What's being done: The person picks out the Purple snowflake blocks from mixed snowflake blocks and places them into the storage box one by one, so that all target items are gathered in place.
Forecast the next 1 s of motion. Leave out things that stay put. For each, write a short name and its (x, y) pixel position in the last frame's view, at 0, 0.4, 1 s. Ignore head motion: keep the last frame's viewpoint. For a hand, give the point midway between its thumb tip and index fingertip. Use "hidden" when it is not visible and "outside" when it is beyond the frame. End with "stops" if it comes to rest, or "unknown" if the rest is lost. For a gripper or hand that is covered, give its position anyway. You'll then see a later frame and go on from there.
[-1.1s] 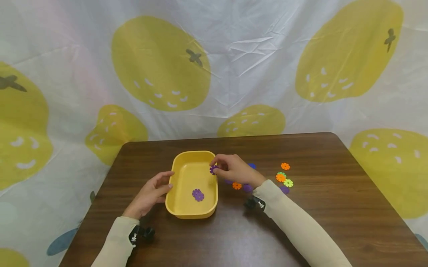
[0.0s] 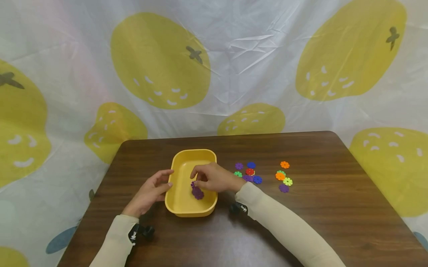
purple snowflake block: (194, 185) (194, 199) (194, 199)
right hand: (197, 179) (201, 175) (214, 171)

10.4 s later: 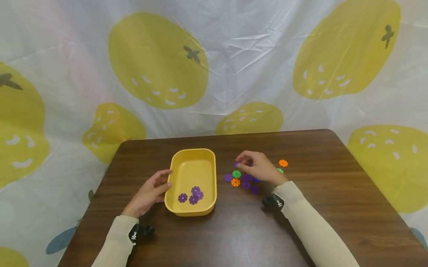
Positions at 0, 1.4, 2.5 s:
purple snowflake block: (245, 178) (245, 178) (241, 170)
right hand: (238, 163) (245, 175) (240, 167)

